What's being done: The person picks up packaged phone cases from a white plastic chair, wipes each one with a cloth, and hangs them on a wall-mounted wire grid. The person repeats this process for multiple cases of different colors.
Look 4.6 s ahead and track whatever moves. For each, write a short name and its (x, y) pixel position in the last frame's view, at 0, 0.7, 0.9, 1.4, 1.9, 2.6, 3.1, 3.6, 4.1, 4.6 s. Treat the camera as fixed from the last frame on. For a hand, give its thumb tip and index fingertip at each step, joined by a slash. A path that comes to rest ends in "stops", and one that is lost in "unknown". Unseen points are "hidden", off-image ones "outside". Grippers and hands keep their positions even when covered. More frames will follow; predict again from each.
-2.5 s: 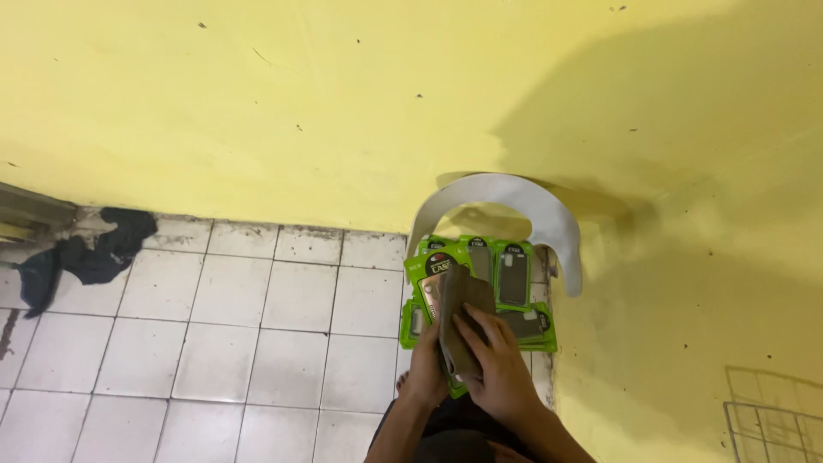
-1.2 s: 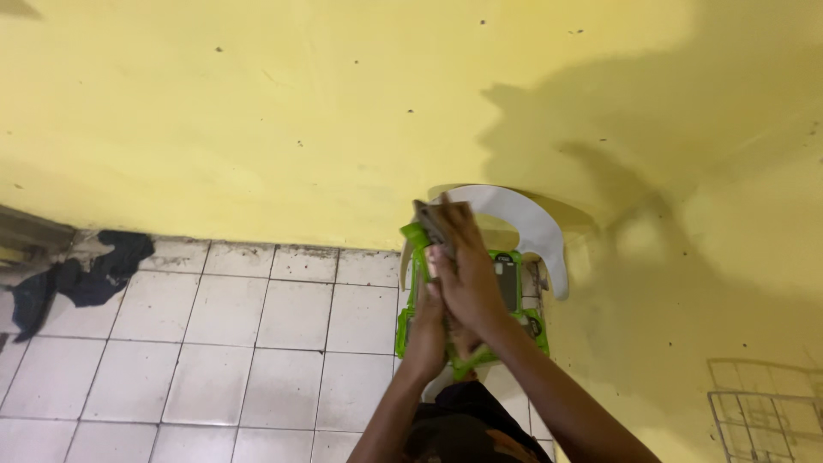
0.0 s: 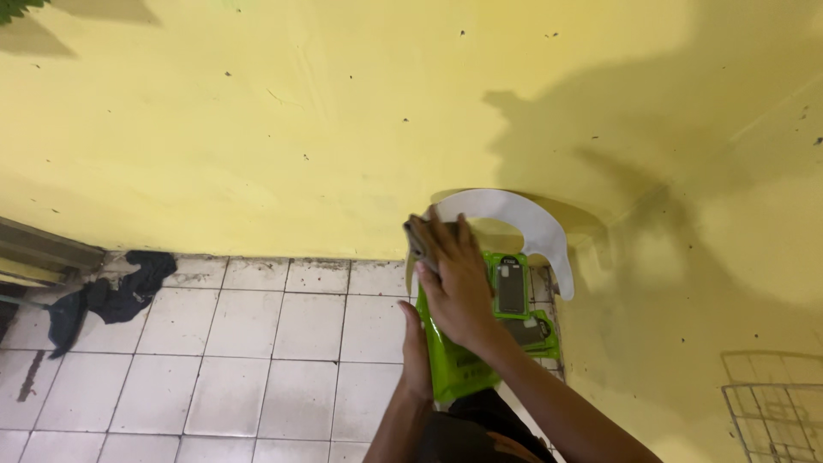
gray-brown wiping cloth: (426, 240) (461, 235) (468, 256) (478, 283) (535, 284) stops
pink phone case in green package: (453, 347) (460, 310) (461, 302) (453, 331) (428, 333) (184, 370) (4, 298) outside outside hidden
left hand: (402, 306)/(443, 282) (436, 292)/(462, 279) (470, 294)/(433, 280) (448, 323)/(442, 328) (420, 326)/(418, 329) (122, 370)/(125, 367) outside unknown
right hand: (417, 260)/(415, 218) (458, 253)/(465, 227) (486, 286)/(467, 282) (488, 285)/(491, 287) (457, 293)/(450, 306) (200, 322)/(201, 325) (13, 250)/(16, 254) outside unknown

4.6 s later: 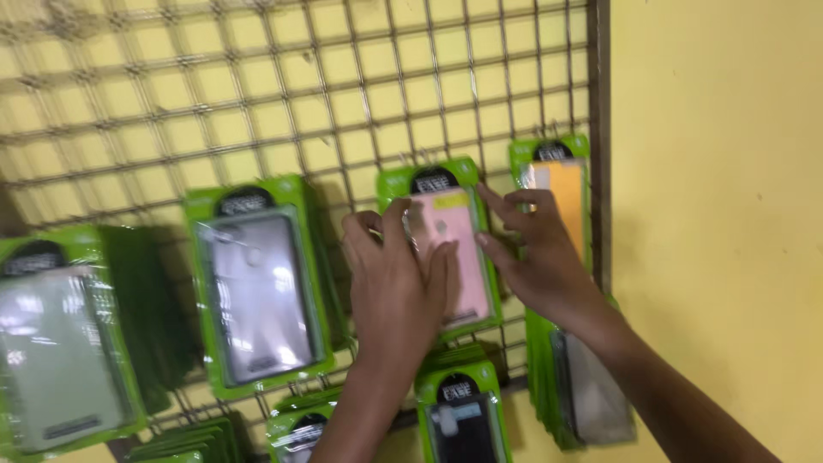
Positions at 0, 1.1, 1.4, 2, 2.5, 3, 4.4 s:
left hand: (446, 247)/(408, 201) outside outside outside outside outside outside
right hand: (487, 243)/(485, 193) outside outside outside outside outside outside

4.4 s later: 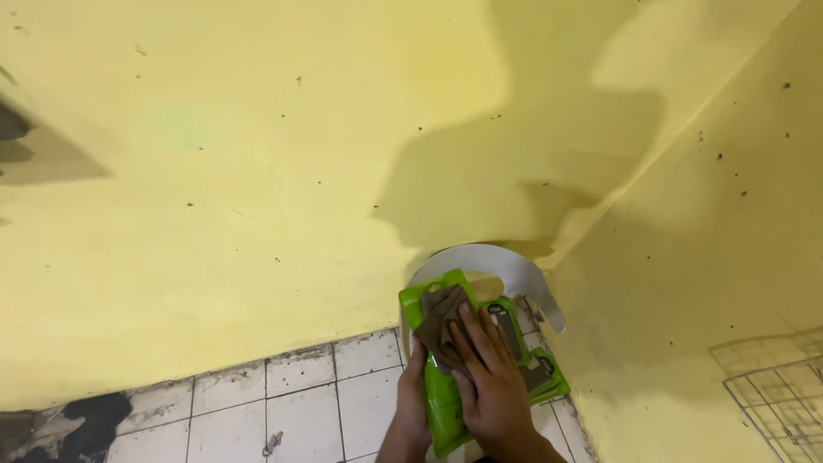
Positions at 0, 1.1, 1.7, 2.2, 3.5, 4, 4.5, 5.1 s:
gray-brown wiping cloth: (441, 322) (502, 359) (420, 311) (474, 354) (471, 342) stops
clear red-trimmed phone case in green package: (440, 354) (393, 330) (426, 313) (446, 335) (392, 432) outside (81, 424) outside
left hand: (419, 342)/(459, 328) (392, 329)/(380, 314) (385, 326)/(425, 301) (420, 317)/(449, 306) (381, 418)/(374, 411) outside outside unknown
right hand: (458, 363)/(453, 320) (510, 344)/(506, 326) (424, 372)/(403, 330) (487, 389)/(466, 358) (393, 396)/(387, 388) outside (26, 416)/(26, 398) unknown

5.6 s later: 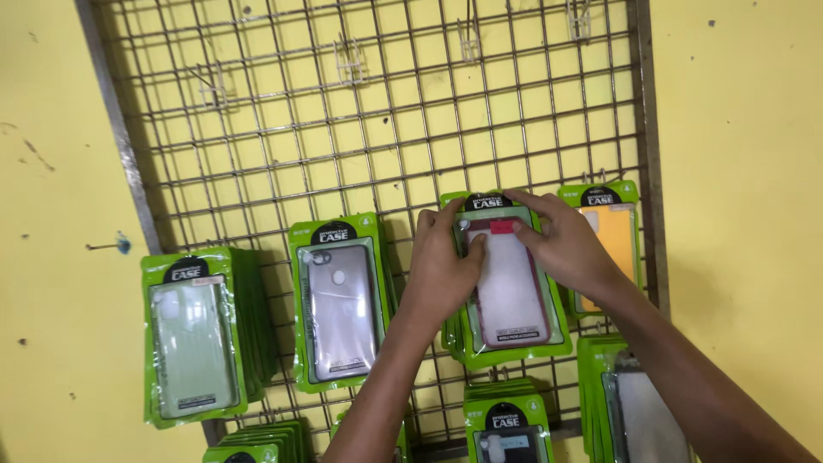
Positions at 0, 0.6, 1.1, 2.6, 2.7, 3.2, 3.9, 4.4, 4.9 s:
clear red-trimmed phone case in green package: (504, 280) (489, 300) (408, 284) hidden hidden hidden hidden hidden hidden
left hand: (480, 240)/(460, 197) (471, 289)/(443, 241) outside outside outside outside outside outside outside
right hand: (514, 226)/(508, 192) (507, 285)/(501, 239) outside outside outside outside outside outside outside

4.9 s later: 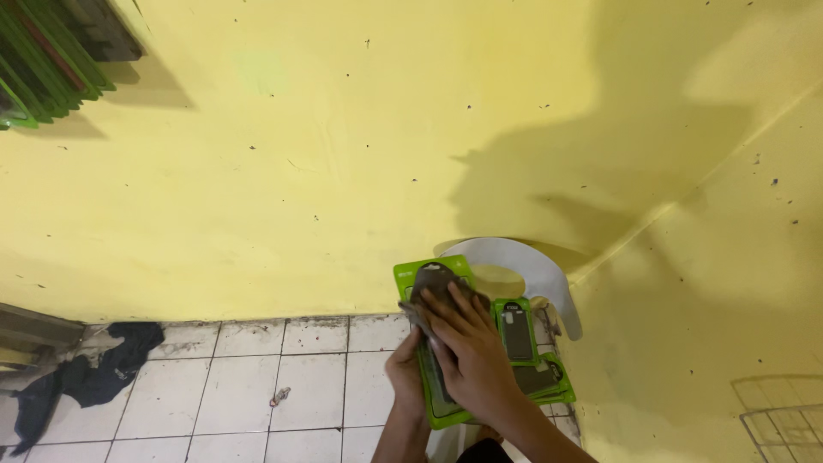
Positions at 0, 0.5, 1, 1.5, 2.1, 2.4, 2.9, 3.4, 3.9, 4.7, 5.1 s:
gray-brown wiping cloth: (432, 296) (538, 309) (488, 268) (428, 333) (500, 366) (479, 375) (478, 362) (505, 349) stops
smoky gray phone case in green package: (441, 341) (447, 321) (467, 370) (427, 315) (435, 326) (459, 336) (459, 343) (377, 425) outside outside outside
left hand: (411, 323)/(438, 299) (428, 298)/(415, 271) (442, 327)/(483, 304) (382, 307)/(430, 285) (425, 324)/(412, 315) (452, 334)/(441, 326) (452, 342)/(440, 333) (367, 436)/(345, 418) outside outside unknown
right hand: (436, 339)/(421, 308) (550, 323)/(547, 304) (468, 325)/(492, 270) (424, 398)/(439, 338) (510, 342)/(507, 339) (489, 342)/(491, 340) (491, 336)/(488, 338) (381, 387)/(381, 393) outside outside unknown

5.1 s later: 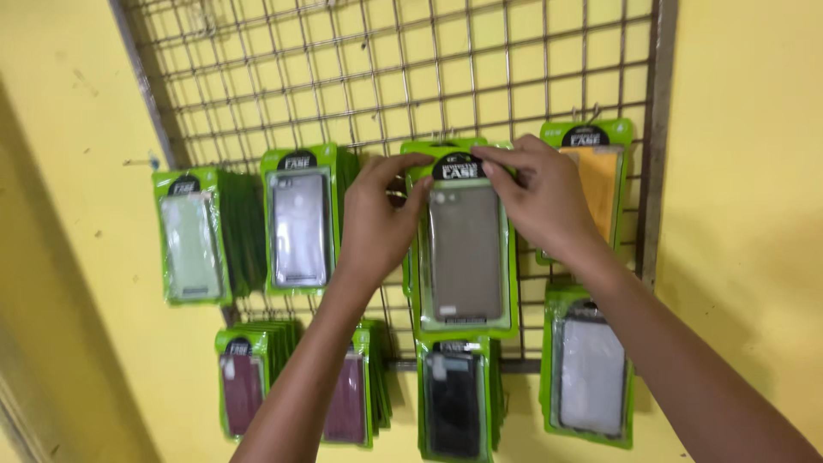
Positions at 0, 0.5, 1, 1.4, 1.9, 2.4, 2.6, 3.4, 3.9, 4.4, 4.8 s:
smoky gray phone case in green package: (464, 247) (467, 183) (453, 170) hidden hidden hidden hidden hidden hidden hidden hidden
left hand: (428, 181)/(428, 159) (441, 125)/(443, 109) (446, 245)/(442, 216) outside outside outside outside outside outside outside outside
right hand: (488, 168)/(477, 149) (486, 115)/(479, 103) (565, 248)/(562, 223) outside outside outside outside outside outside outside outside

